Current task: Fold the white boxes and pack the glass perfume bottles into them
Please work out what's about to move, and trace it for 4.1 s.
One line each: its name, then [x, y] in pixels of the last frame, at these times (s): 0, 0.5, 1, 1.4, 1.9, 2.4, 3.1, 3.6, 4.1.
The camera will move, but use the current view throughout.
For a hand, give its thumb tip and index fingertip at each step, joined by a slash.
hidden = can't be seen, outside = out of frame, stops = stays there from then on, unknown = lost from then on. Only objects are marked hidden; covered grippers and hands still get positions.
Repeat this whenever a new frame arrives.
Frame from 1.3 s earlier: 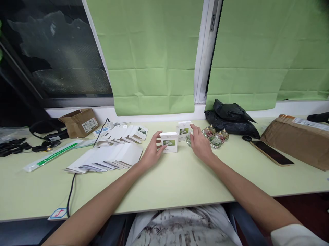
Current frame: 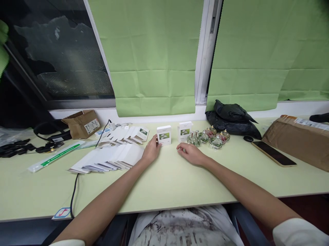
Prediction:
left hand: [160, 144]/[160, 135] [162, 145]/[153, 132] [166, 152]/[162, 156] [162, 153]/[158, 155] [163, 161]/[161, 161] [164, 148]/[161, 153] [164, 145]/[158, 156] stops
right hand: [180, 151]/[178, 151] [180, 151]/[177, 150] [184, 143]/[181, 143] [183, 145]/[180, 145] [182, 147]/[182, 148] [186, 150]/[187, 155] [193, 134]/[195, 126] [190, 139]/[196, 128] [193, 139]/[197, 127]

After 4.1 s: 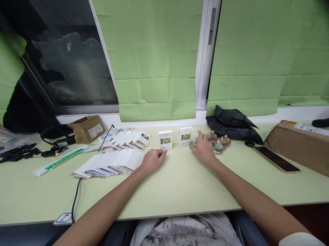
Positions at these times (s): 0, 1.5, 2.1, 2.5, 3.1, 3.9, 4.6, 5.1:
white box with green picture: [186, 137] [184, 139] [173, 154] [174, 154] stops
left hand: [166, 151]/[161, 161] [167, 152]/[162, 160] [173, 156]/[169, 154] [174, 156]/[169, 153] [175, 158]/[173, 153] [175, 158]/[172, 152] [152, 149]/[147, 145] [164, 144]/[152, 127]
right hand: [194, 144]/[198, 132] [189, 141]/[183, 140] [178, 152]/[176, 149] [181, 149]/[179, 151] [184, 150]/[180, 153] [180, 150]/[178, 143] [183, 147]/[179, 142] [184, 147]/[179, 141]

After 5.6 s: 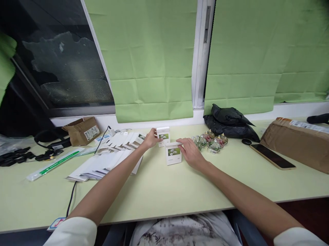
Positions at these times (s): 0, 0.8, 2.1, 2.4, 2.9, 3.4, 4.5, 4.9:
plain white folding cardboard insert: [135, 164] [134, 162] [146, 137] [154, 133] [170, 146] [169, 150] [168, 152] [169, 153]
left hand: [164, 140]/[159, 132] [148, 166]/[144, 160] [150, 138]/[139, 125] [157, 131]/[146, 118] [178, 159]/[159, 135] [163, 168]/[155, 139] [163, 166]/[155, 139] [164, 171]/[156, 141]
right hand: [181, 147]/[176, 142] [178, 150]/[176, 140] [180, 149]/[181, 136] [180, 150]/[182, 138] [177, 158]/[178, 154] [179, 156]/[180, 155] [176, 161]/[178, 153] [176, 158]/[176, 153]

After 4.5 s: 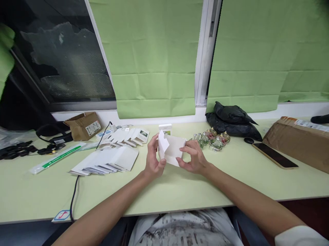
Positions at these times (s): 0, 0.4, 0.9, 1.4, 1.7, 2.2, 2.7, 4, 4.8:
left hand: [166, 163]/[157, 135] [167, 167]/[159, 137] [168, 167]/[160, 138] [166, 165]/[157, 137] [167, 166]/[158, 137] [167, 166]/[158, 138] [167, 166]/[159, 137] [150, 146]/[158, 134] [173, 154]/[166, 141]
right hand: [178, 158]/[180, 150] [178, 155]/[179, 150] [179, 157]/[179, 147] [180, 155]/[181, 146] [180, 154]/[182, 146] [180, 155]/[182, 145] [181, 155]/[178, 146] [178, 159]/[179, 144] [182, 151]/[182, 139]

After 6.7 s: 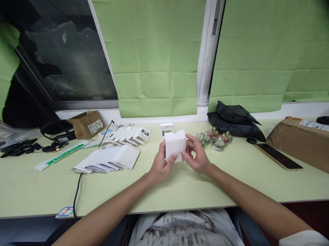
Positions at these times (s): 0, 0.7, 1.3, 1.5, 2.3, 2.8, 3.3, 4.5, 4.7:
plain white folding cardboard insert: [175, 146] [194, 133] [187, 134] [186, 135] [183, 143] [183, 143] [185, 141] [179, 138] [180, 140]
left hand: [175, 155]/[171, 141] [170, 145]/[161, 130] [173, 151]/[177, 147] [173, 151]/[176, 146] [169, 151]/[170, 150] [170, 150]/[170, 149] [171, 150]/[171, 148] [175, 151]/[171, 136] [178, 155]/[176, 147]
right hand: [182, 154]/[185, 137] [197, 139]/[203, 136] [192, 137]/[194, 133] [191, 138]/[192, 135] [192, 145]/[190, 141] [192, 144]/[189, 141] [190, 144]/[187, 139] [187, 144]/[184, 131] [186, 144]/[184, 134]

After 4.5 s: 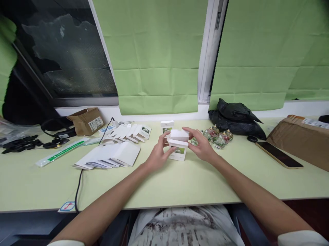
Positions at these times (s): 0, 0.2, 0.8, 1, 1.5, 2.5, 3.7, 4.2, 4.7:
white box with green picture: [178, 150] [178, 151] [175, 147] [177, 146] [176, 148] [172, 145] [170, 145] [172, 147] [176, 145]
plain white folding cardboard insert: [179, 135] [180, 137] [185, 144] [182, 145] [176, 145] hidden hidden hidden hidden
round glass perfume bottle: hidden hidden hidden hidden hidden hidden [194, 140] [188, 147] [190, 146]
left hand: [175, 148]/[172, 134] [178, 152]/[177, 144] [176, 150]/[174, 140] [175, 151]/[172, 142] [166, 150]/[169, 141] [164, 148]/[166, 141] [170, 147]/[164, 142] [172, 150]/[166, 143] [170, 150]/[169, 142]
right hand: [187, 142]/[184, 128] [187, 142]/[185, 132] [184, 144]/[181, 145] [184, 145]/[181, 146] [182, 147]/[178, 149] [177, 152]/[172, 146] [195, 138]/[190, 133] [191, 141]/[186, 135] [189, 141]/[188, 135]

